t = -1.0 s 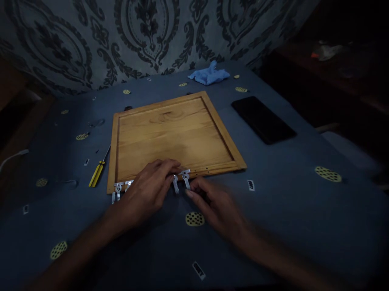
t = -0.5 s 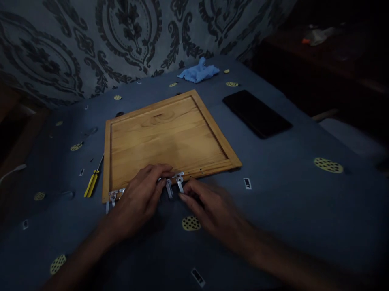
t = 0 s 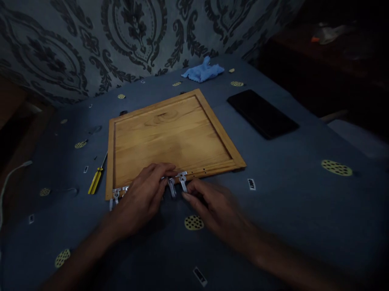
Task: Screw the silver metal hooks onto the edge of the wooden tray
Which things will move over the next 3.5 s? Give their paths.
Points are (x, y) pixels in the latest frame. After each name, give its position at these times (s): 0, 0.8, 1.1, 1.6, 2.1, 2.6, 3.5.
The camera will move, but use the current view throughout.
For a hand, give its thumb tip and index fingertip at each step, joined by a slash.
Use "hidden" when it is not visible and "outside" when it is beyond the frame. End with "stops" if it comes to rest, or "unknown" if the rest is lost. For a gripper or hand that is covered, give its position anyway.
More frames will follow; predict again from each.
left hand: (168, 179)/(178, 170) (164, 179)/(173, 163) (164, 180)/(173, 163) (164, 180)/(173, 165) (163, 179)/(172, 164) (163, 179)/(172, 164) (164, 181)/(176, 167)

